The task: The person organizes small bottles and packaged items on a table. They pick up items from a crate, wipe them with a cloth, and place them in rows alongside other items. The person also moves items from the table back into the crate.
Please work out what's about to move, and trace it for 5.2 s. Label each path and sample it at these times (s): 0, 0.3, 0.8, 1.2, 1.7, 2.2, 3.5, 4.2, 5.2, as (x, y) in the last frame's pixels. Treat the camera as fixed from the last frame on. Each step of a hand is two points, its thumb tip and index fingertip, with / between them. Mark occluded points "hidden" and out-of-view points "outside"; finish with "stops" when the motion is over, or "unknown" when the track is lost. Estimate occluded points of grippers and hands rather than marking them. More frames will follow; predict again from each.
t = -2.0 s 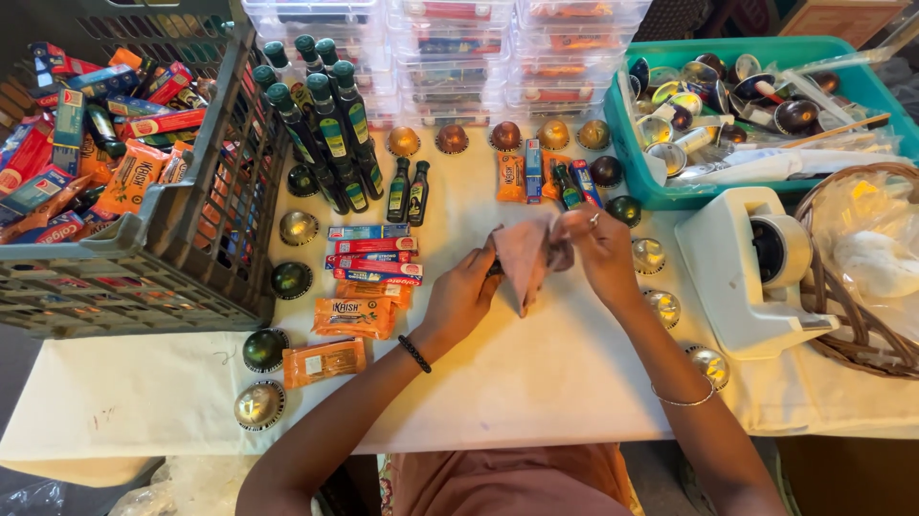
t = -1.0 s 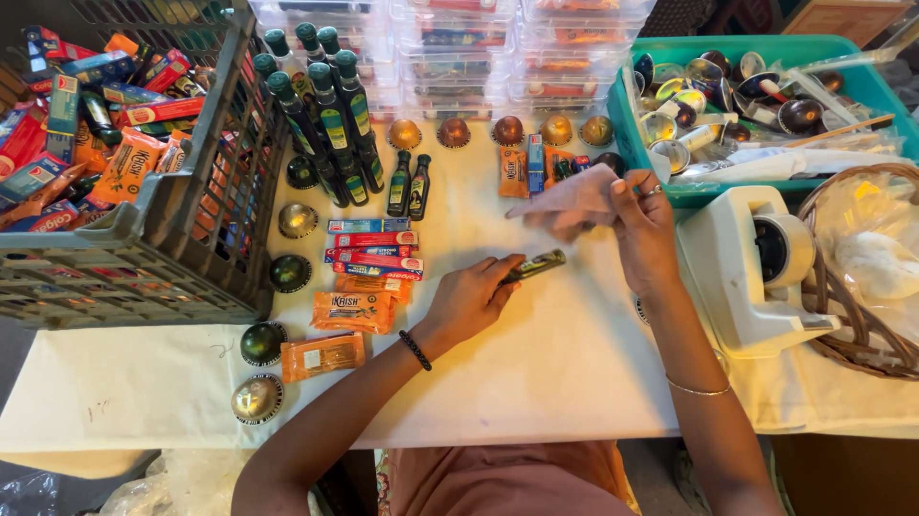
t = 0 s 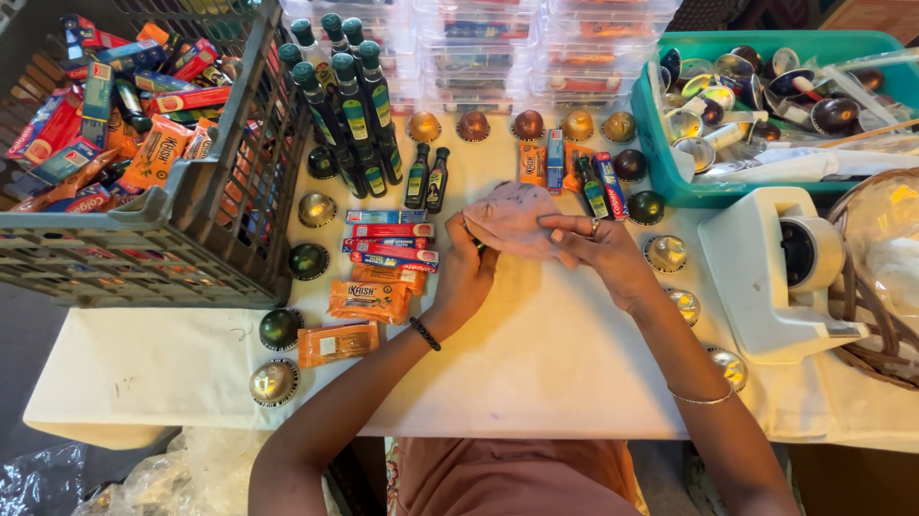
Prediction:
pink cloth: (514, 221) (525, 225) (542, 272) (551, 278) (541, 259) (552, 259) (568, 258) (573, 258) (545, 251)
small dark green bottle: (481, 245) (478, 239) (516, 234) (548, 230) (518, 251) (541, 251) (551, 245) (550, 245) (558, 242)
left hand: (496, 245)/(470, 218) (491, 254)/(473, 228) (526, 278)/(537, 254) (525, 266)/(534, 257) (508, 256)/(514, 270) (496, 263)/(493, 243) (529, 305)/(552, 265) (531, 305)/(564, 268) (529, 287)/(538, 264)
right hand: (556, 235)/(544, 226) (552, 245)/(564, 203) (538, 288)/(539, 277) (549, 238)/(535, 237) (538, 250)/(561, 215) (573, 251)/(586, 239) (617, 265)/(624, 259) (615, 267)/(622, 259) (560, 254)/(574, 249)

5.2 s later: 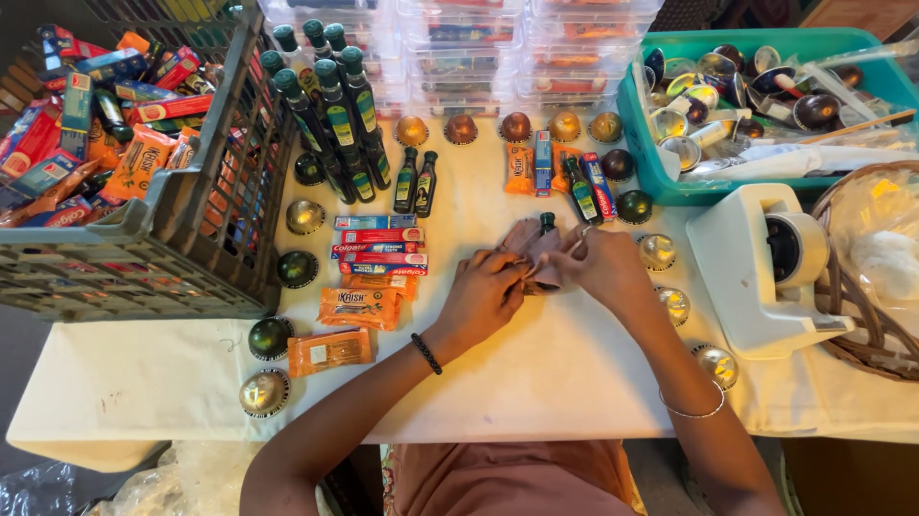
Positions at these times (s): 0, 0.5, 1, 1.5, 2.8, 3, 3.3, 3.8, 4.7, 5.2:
pink cloth: (534, 252) (535, 252) (536, 251) (534, 250) (514, 262) (512, 262) (509, 264) (505, 256) (479, 299) (477, 263)
small dark green bottle: (547, 244) (552, 246) (567, 248) (571, 246) (547, 248) (542, 246) (514, 250) (488, 257) (439, 271) (480, 268)
left hand: (519, 289)/(527, 266) (517, 296)/(534, 284) (514, 296)/(535, 273) (511, 297)/(551, 277) (483, 305)/(489, 296) (464, 310)/(473, 303) (468, 315)/(477, 306) (466, 320)/(474, 308) (469, 335)/(472, 327) (515, 307)/(505, 279)
right hand: (549, 256)/(563, 249) (545, 273)/(568, 257) (561, 270)/(562, 266) (564, 269)/(571, 267) (543, 257)/(548, 246) (543, 267)/(562, 254) (512, 277)/(538, 260) (507, 284)/(529, 267) (478, 314)/(489, 291) (502, 285)/(509, 268)

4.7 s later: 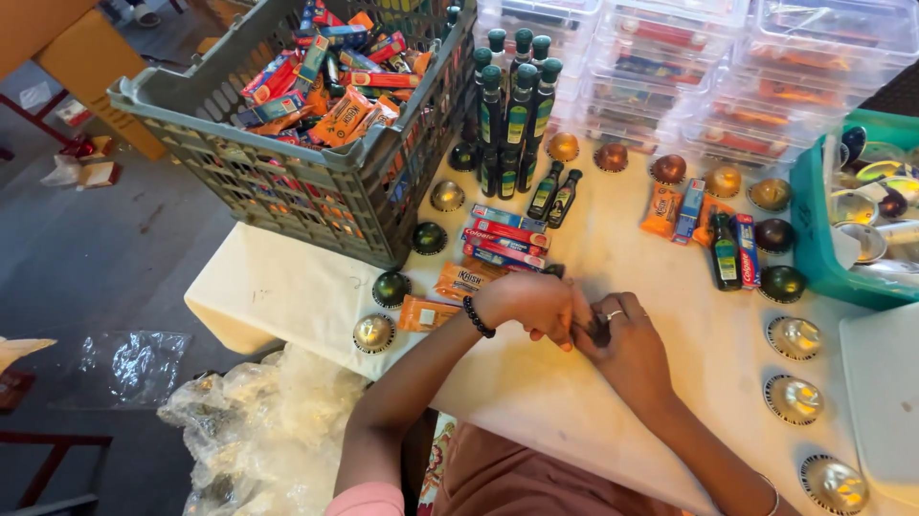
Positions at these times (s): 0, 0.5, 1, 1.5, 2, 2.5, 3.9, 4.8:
pink cloth: (586, 318) (600, 283) (616, 286) (624, 321) (635, 308) (633, 302) (635, 370) (624, 280)
small dark green bottle: (557, 278) (604, 288) (635, 271) (662, 297) (664, 299) (657, 292) (706, 204) (695, 203)
left hand: (564, 348)/(569, 342) (626, 338)/(625, 308) (643, 308)/(638, 303) (640, 282)/(623, 333) (658, 336)/(628, 339) (647, 301)/(623, 334) (657, 355)/(609, 376) (601, 252)/(641, 246)
right hand: (581, 331)/(600, 314) (616, 313)/(629, 299) (627, 325)/(642, 308) (650, 307)/(652, 286) (664, 296)/(657, 290) (658, 295)/(654, 291) (694, 224)/(704, 208) (624, 311)/(644, 278)

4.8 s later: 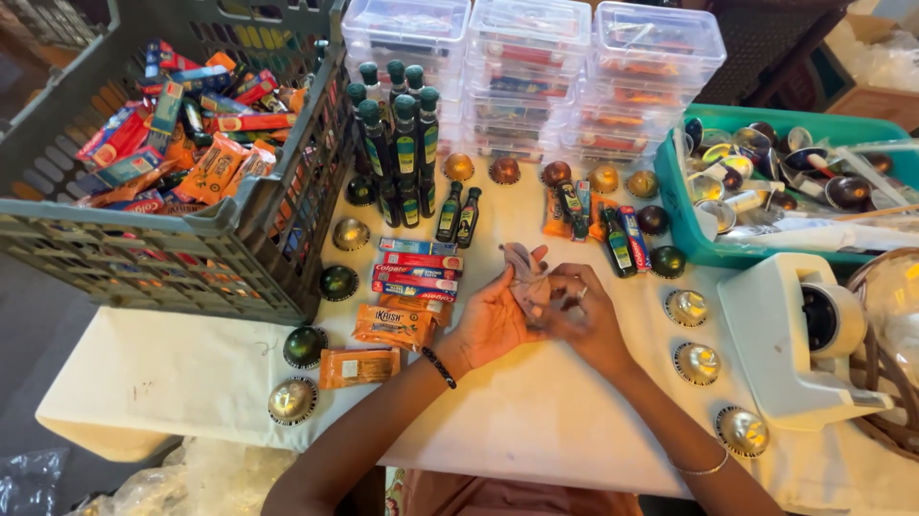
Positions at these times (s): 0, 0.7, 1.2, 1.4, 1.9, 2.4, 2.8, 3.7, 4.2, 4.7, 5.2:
pink cloth: (530, 287) (493, 298) (519, 314) (523, 331) (528, 341) (525, 356) (528, 367) (522, 341) (527, 351) (535, 351) (536, 355)
left hand: (504, 265)/(537, 251) (496, 264)/(516, 244) (500, 255)/(565, 270) (511, 260)/(570, 282) (536, 285)/(586, 315) (545, 350)/(588, 348) (538, 371)/(575, 363) (501, 286)/(553, 272) (502, 283)/(548, 272) (505, 281)/(552, 274) (507, 280)/(557, 274)
right hand: (536, 316)/(546, 282) (545, 364)/(541, 353) (564, 300)/(570, 269) (555, 310)/(559, 286) (565, 334)/(564, 313) (567, 365)/(550, 329) (569, 375)/(562, 342) (580, 413)/(578, 398) (577, 334)/(596, 321) (588, 321)/(602, 323) (600, 340)/(609, 336)

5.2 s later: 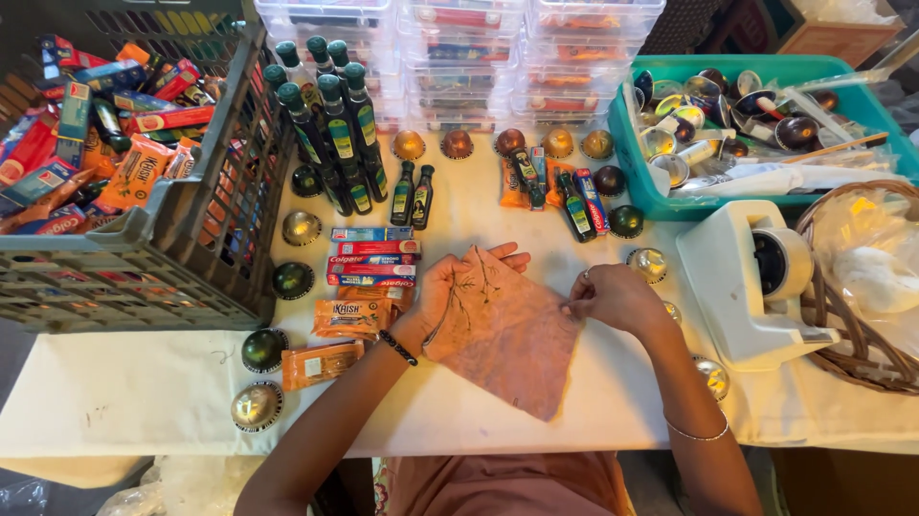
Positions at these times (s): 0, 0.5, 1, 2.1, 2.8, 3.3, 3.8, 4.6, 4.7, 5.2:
pink cloth: (505, 333) (486, 330) (479, 337) (508, 313) (512, 325) (511, 320) (511, 329) (539, 289) (563, 249) (518, 268)
small dark bottle with yellow label: (421, 198) (421, 198) (421, 198) (421, 198) (421, 198) (421, 198) (421, 198) (482, 241) (518, 265) (516, 272)
left hand: (467, 261)/(519, 250) (473, 270)/(535, 244) (486, 292)/(531, 292) (489, 274)/(527, 270) (506, 285)/(527, 266) (485, 278)/(492, 250) (453, 253)/(436, 218) (496, 291)/(477, 278) (510, 308)/(495, 295) (505, 302)/(490, 279)
right hand: (568, 311)/(578, 306) (531, 310)/(509, 300) (509, 305)/(513, 275) (516, 312)/(514, 294) (518, 307)/(518, 249) (527, 307)/(517, 290) (522, 318)/(517, 296) (551, 273)/(548, 266) (581, 244)/(585, 239) (508, 300)/(501, 283)

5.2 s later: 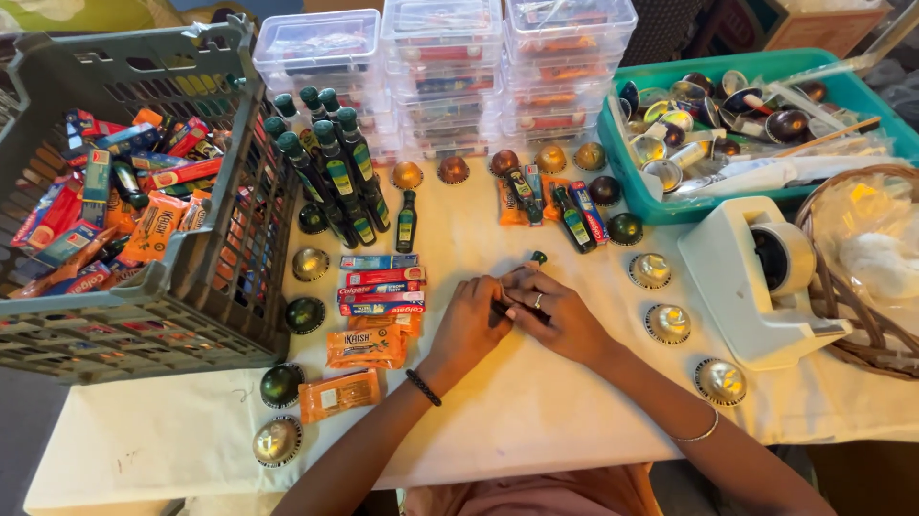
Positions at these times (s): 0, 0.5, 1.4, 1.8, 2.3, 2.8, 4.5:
pink cloth: (520, 281) (532, 282) (516, 280) (526, 263) (515, 281) (506, 284) (506, 288)
small dark bottle with yellow label: (517, 285) (516, 293) (510, 296) (513, 293) (511, 299) stops
left hand: (512, 315)/(495, 294) (511, 314)/(495, 273) (508, 321)/(504, 274) (505, 305)/(496, 272) (495, 297)/(487, 275) (398, 179)/(306, 134) (353, 116)/(340, 108)
right hand: (513, 313)/(505, 297) (534, 275)/(530, 266) (514, 304)/(509, 293) (528, 276)/(523, 262) (509, 317)/(504, 284) (506, 323)/(498, 290) (507, 324)/(498, 290)

